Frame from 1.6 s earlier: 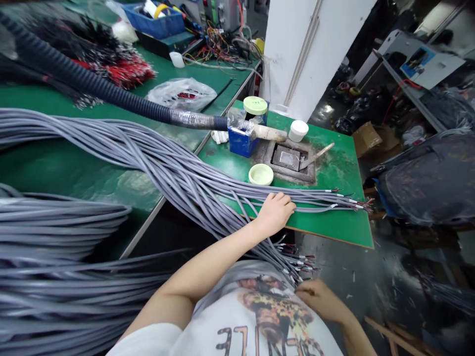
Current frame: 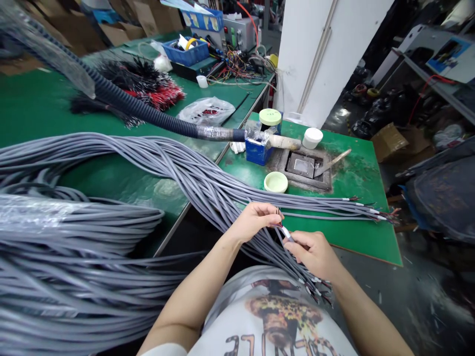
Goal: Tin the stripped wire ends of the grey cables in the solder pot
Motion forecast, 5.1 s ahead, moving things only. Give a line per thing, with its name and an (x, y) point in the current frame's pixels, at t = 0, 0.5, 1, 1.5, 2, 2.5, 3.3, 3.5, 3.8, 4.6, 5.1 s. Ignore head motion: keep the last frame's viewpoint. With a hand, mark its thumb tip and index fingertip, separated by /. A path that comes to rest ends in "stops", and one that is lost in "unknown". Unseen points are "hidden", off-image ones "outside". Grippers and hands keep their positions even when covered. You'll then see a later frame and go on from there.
grey cable with stripped wire ends: (288, 236) (305, 226) (310, 246) (305, 245) (304, 244) (302, 236) (296, 233) (296, 228) (302, 215) (305, 204) (315, 200)
left hand: (283, 220)/(280, 221) (302, 223)/(298, 224) (276, 207)/(274, 217) (296, 216)/(293, 219) (293, 216)/(293, 220) (266, 197)/(267, 199) (277, 198)/(278, 201) (272, 193)/(273, 195) (263, 195)/(264, 196) (266, 200)/(268, 200) (266, 201)/(267, 200)
right hand: (286, 243)/(285, 252) (297, 226)/(294, 211) (312, 218)/(314, 227) (302, 217)/(306, 225) (301, 212)/(303, 219) (299, 199)/(303, 204) (281, 195)/(287, 199) (276, 192)/(290, 196) (281, 180)/(288, 182) (277, 179)/(276, 180) (293, 169)/(297, 172)

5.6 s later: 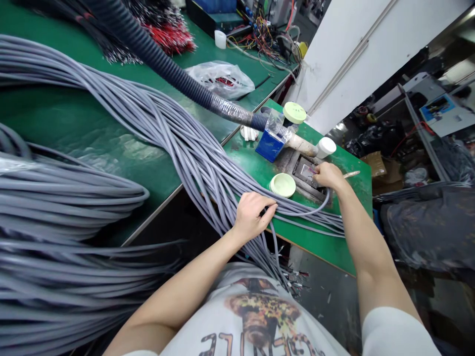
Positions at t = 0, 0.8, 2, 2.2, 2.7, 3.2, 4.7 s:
grey cable with stripped wire ends: (321, 208) (322, 212) (323, 210) (321, 208) (320, 207) (325, 227) (298, 232)
left hand: (275, 207)/(276, 205) (275, 207)/(276, 206) (275, 207)/(276, 206) (275, 207)/(276, 207) (275, 207)/(275, 207) (277, 208)/(278, 207) (295, 219)/(301, 223)
right hand: (317, 177)/(316, 177) (309, 175)/(311, 180) (316, 176)/(318, 179) (314, 177)/(317, 180) (312, 177)/(315, 181) (311, 189)/(315, 195) (295, 242)/(292, 243)

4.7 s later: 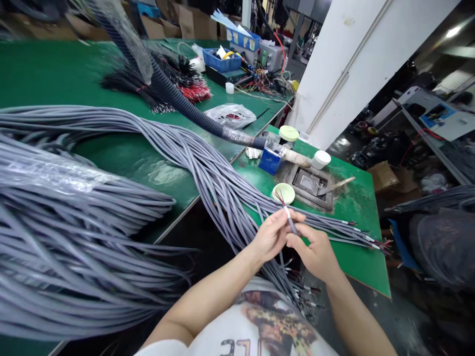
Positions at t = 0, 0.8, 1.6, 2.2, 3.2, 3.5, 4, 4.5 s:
grey cable with stripped wire ends: (292, 226) (294, 260) (292, 249) (299, 230) (311, 202) (306, 199) (305, 201) (319, 191)
left hand: (288, 212)/(295, 218) (292, 234)/(297, 243) (280, 218)/(287, 222) (278, 201)/(280, 200) (269, 201)/(271, 194) (269, 203)/(272, 197) stops
right hand: (291, 235)/(289, 238) (315, 190)/(311, 197) (302, 213)/(295, 209) (289, 224)/(285, 210) (304, 179)/(299, 178) (298, 174)/(293, 176) (295, 175)/(291, 177) (321, 172)/(318, 171)

